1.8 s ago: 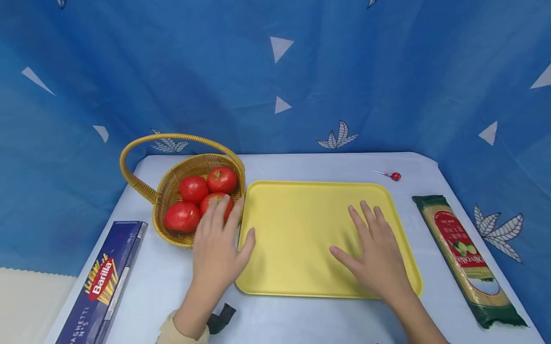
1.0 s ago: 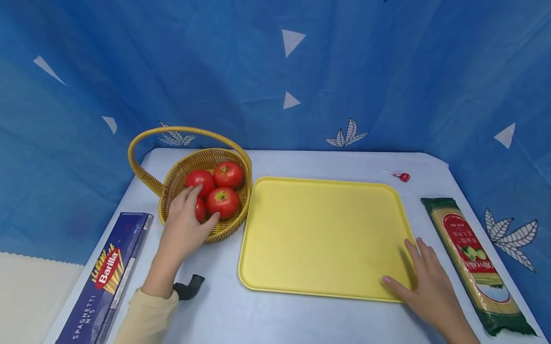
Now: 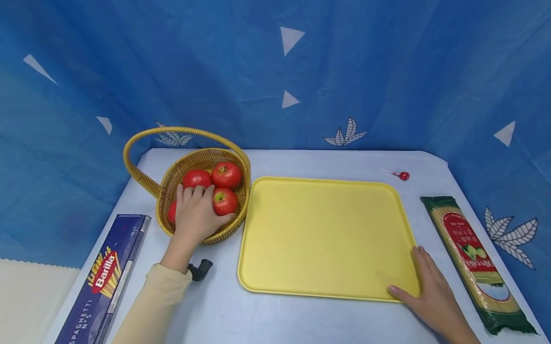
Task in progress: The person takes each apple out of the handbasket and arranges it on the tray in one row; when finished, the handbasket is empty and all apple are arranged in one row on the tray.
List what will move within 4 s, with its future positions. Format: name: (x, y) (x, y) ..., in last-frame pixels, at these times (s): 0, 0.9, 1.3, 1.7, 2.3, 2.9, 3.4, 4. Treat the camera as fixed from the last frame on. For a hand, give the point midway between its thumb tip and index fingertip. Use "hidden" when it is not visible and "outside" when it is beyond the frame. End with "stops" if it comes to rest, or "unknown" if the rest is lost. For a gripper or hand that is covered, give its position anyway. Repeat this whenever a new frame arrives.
red apple: (223, 202) (219, 198) (215, 202) (242, 213) (323, 214) (378, 213) (394, 214) (398, 218)
left hand: (221, 202) (216, 198) (216, 200) (246, 212) (328, 214) (382, 214) (399, 216) (404, 220)

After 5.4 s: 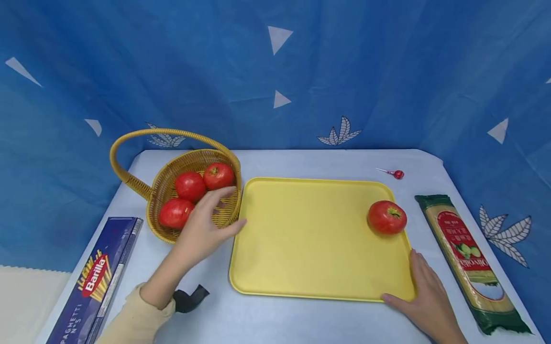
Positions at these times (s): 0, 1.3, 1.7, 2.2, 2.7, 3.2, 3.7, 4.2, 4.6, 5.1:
red apple: (219, 177) (219, 177) (219, 177) (220, 177) (222, 175) (222, 176) (204, 191) (244, 217) (306, 219) (340, 213)
left hand: (239, 207) (214, 179) (213, 165) (219, 169) (219, 177) (217, 178) (203, 194) (248, 218) (311, 220) (343, 214)

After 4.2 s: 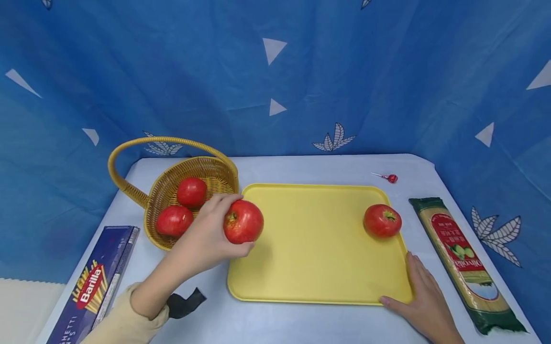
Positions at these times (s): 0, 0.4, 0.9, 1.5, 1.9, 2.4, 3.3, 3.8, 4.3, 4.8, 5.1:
red apple: (243, 222) (304, 223) (338, 217) (344, 213) stops
red apple: (174, 221) (174, 221) (174, 221) (174, 221) (174, 221) (174, 221) (178, 217) (180, 216) (191, 216) (198, 214) (206, 215)
left hand: (247, 222) (308, 223) (340, 217) (348, 213) (347, 211) (322, 220) (179, 216) (179, 218) (189, 219) (198, 217) (205, 217)

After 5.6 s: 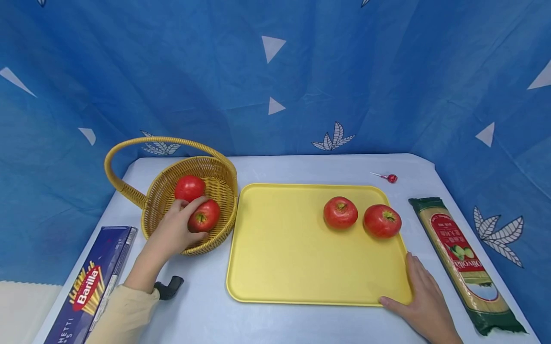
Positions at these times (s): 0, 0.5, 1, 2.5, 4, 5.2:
red apple: (204, 215) (206, 213) (199, 215) (296, 212) (302, 211) (302, 211)
left hand: (206, 217) (208, 215) (199, 216) (299, 214) (239, 212) (182, 182)

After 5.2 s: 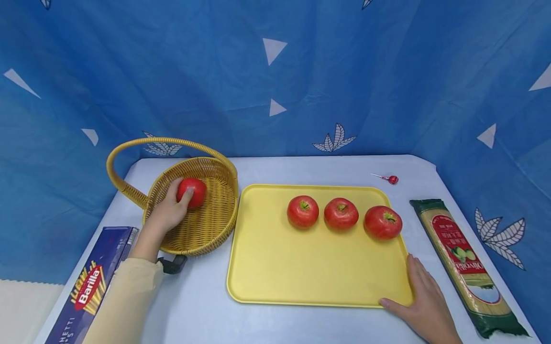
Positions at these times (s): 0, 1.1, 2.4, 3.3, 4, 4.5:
red apple: (191, 193) (204, 199) (249, 225) (264, 223) (264, 219) (263, 219)
left hand: (183, 183) (199, 198) (249, 225) (262, 223) (260, 220) (257, 221)

